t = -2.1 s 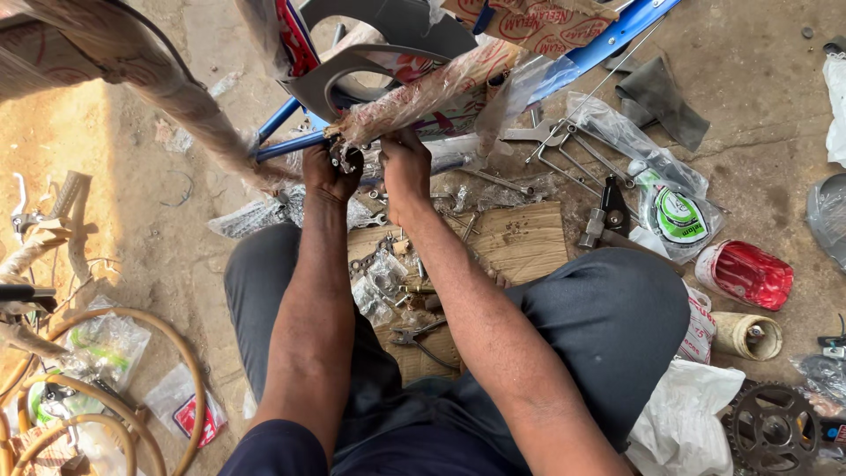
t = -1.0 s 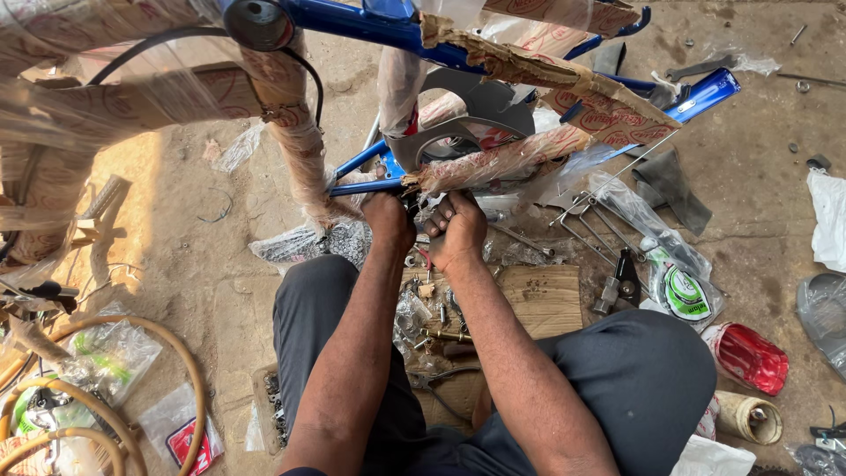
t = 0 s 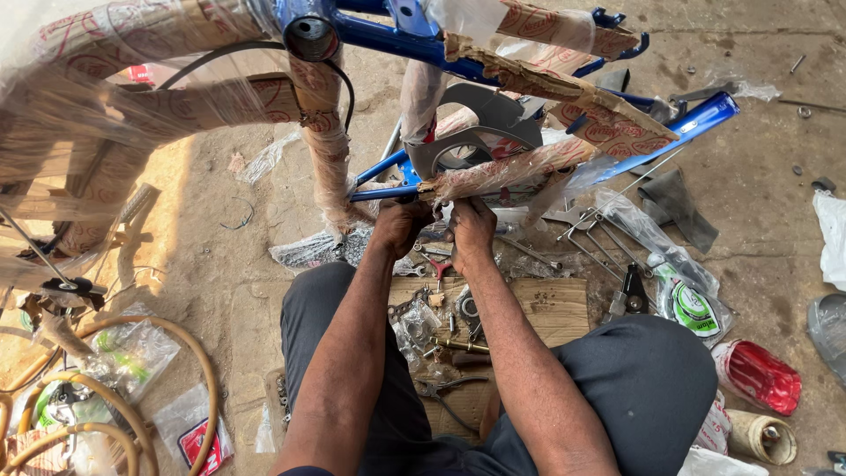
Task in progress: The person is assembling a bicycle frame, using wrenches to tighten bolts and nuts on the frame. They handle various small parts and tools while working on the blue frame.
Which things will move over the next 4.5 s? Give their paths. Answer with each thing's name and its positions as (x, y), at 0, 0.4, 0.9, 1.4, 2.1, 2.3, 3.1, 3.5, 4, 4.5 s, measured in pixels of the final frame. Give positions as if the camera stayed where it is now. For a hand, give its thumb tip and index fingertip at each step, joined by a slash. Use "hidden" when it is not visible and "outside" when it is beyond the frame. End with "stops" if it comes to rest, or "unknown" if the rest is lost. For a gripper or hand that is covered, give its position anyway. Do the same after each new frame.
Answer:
black and silver brake caliper: (436, 213) (432, 211) (418, 213) (400, 206) (398, 215) (401, 213) (411, 213) (421, 215) (412, 228) (413, 217)
left hand: (428, 203)/(430, 195) (431, 204)/(430, 197) (419, 202)/(417, 184) (401, 192)/(401, 182) (389, 198)/(390, 189) (392, 202)/(393, 190) (403, 204)/(408, 193) (413, 205)/(417, 192) (401, 205)/(406, 209) (415, 215)/(417, 208)
right hand: (454, 198)/(455, 198) (458, 198)/(454, 203) (451, 203)/(449, 202) (463, 185)/(462, 186) (445, 198)/(434, 200) (439, 197)/(431, 201) (432, 202)/(430, 199) (441, 202)/(439, 194) (426, 222)/(427, 222) (491, 273)/(491, 277)

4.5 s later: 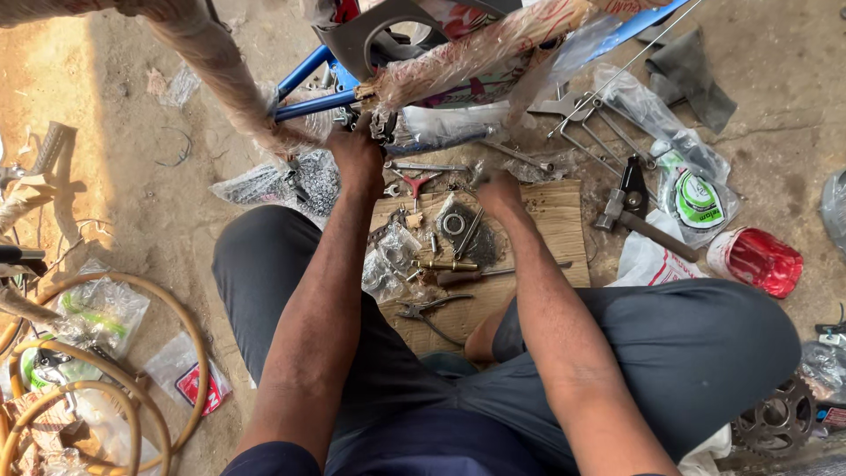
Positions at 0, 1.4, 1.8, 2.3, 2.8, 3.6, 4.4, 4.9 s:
metal pliers with dark handles: (426, 312) (426, 312) (426, 312) (441, 296) (416, 264) (445, 157) (444, 153) (452, 172)
left hand: (377, 123)/(378, 114) (362, 125)/(361, 134) (367, 115)/(369, 137) (368, 116)/(366, 127) stops
right hand: (475, 181)/(474, 186) (421, 228)/(425, 228) (415, 231)/(415, 223) (411, 309)/(413, 305) (401, 239)/(401, 237) (459, 178)/(448, 175) (455, 197)/(438, 163) (451, 209)/(462, 186)

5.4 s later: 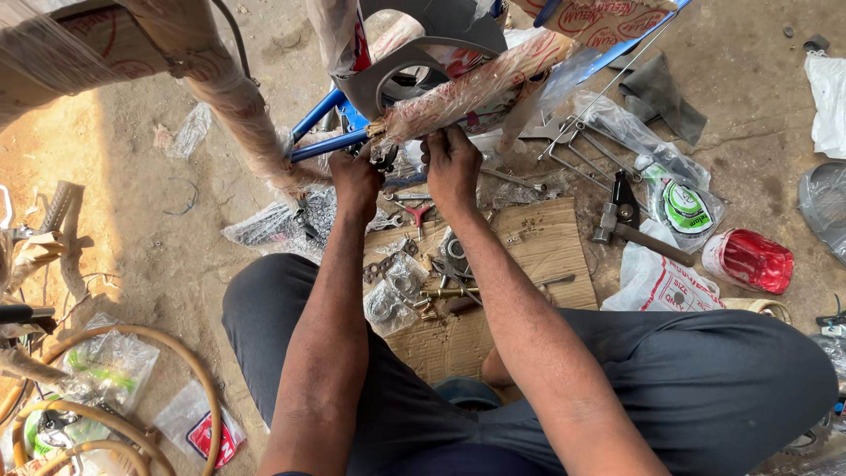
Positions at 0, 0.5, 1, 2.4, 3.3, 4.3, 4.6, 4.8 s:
black and silver brake caliper: (381, 156) (382, 155) (376, 155) (393, 152) (394, 163) (395, 153) stops
left hand: (373, 143)/(375, 156) (377, 152)/(380, 144) (372, 157)/(363, 133) (392, 142)/(384, 120) (384, 137)/(388, 134) (379, 166)/(380, 156) (386, 137)/(381, 131) (392, 138)/(387, 120)
right hand: (430, 127)/(423, 133) (433, 132)/(438, 117) (412, 133)/(425, 121) (428, 134)/(424, 129) (427, 147)/(425, 167) (436, 126)/(445, 123) (435, 123)/(437, 119) (445, 127)/(440, 126)

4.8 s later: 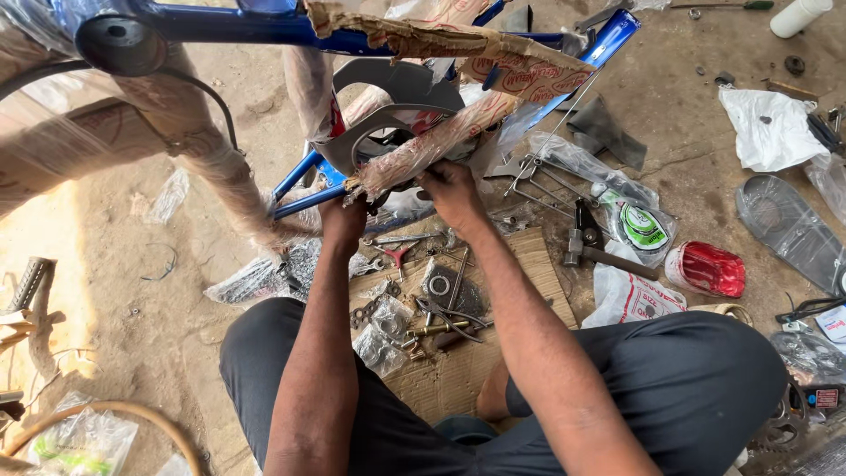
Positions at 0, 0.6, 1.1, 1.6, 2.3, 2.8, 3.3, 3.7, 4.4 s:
black and silver brake caliper: (374, 201) (377, 202) (376, 201) (372, 205) (401, 202) (403, 191) (407, 204) (407, 203) (402, 196)
left hand: (367, 188)/(361, 173) (365, 190)/(355, 170) (365, 190)/(347, 174) (376, 206)/(364, 190) (396, 203)/(402, 186) (395, 196)/(394, 205) (400, 181)/(399, 186) stops
right hand: (415, 175)/(411, 174) (408, 166)/(406, 170) (413, 173)/(411, 172) (436, 168)/(414, 168) (433, 180)/(429, 184) (420, 192)/(416, 178) (409, 202)/(411, 200) (418, 193)/(406, 199) (410, 194)/(413, 194)

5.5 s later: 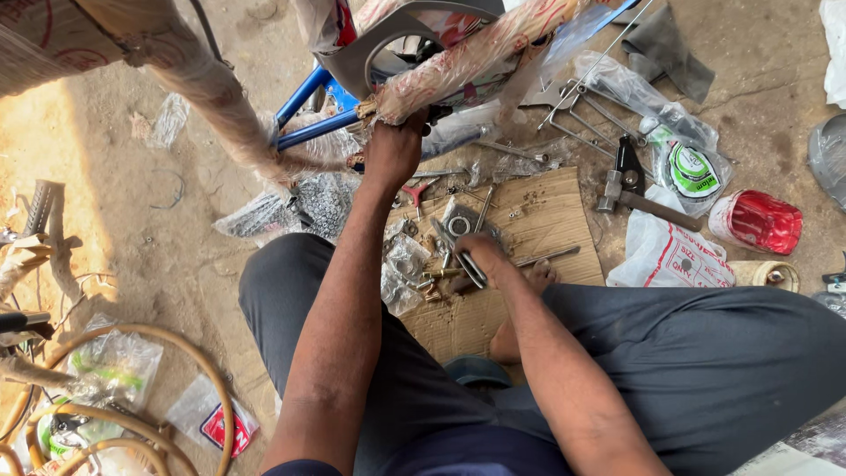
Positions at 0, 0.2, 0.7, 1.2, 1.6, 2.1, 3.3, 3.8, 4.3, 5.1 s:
metal pliers with dark handles: (457, 253) (446, 212) (447, 165) (444, 168) (437, 176) hidden hidden hidden hidden hidden
black and silver brake caliper: (423, 124) (430, 115) (429, 115) (430, 116) (429, 118) (412, 124) (402, 139) (406, 135) (404, 138) (399, 133)
left hand: (422, 109)/(426, 118) (425, 107)/(426, 116) (428, 107)/(422, 108) (428, 107)/(426, 104) (430, 113)/(422, 117) (417, 132)/(419, 120) (373, 113)/(377, 117) (378, 110)/(377, 110) (362, 106)/(370, 113) (364, 100)/(375, 102)
right hand: (446, 245)/(444, 251) (441, 234)/(436, 214) (439, 197)/(466, 167) (429, 202)/(443, 185) (430, 191)/(421, 188) (431, 91)/(418, 89) (432, 95)/(422, 90) (440, 93)/(427, 80) (433, 110)/(421, 95) (410, 118)/(411, 114)

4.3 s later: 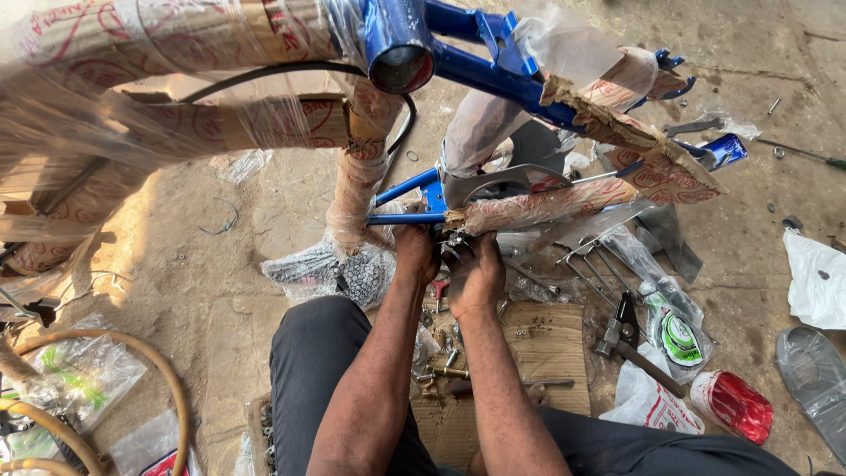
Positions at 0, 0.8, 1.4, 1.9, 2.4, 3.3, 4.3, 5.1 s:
black and silver brake caliper: (452, 242) (449, 236) (450, 240) (434, 230) (426, 225) (442, 238) stops
left hand: (422, 204)/(427, 212) (427, 201)/(435, 205) (430, 211)/(441, 210) (413, 207)/(428, 197) (406, 197)/(424, 188) (417, 206)/(428, 201) (438, 215)/(445, 211) (422, 219)/(434, 219)
right hand: (489, 229)/(479, 214) (466, 229)/(466, 226) (467, 231)/(469, 222) (455, 228)/(455, 219) (471, 225)/(477, 210) (488, 229)/(482, 217) (447, 229)/(460, 197) (488, 230)/(485, 220)

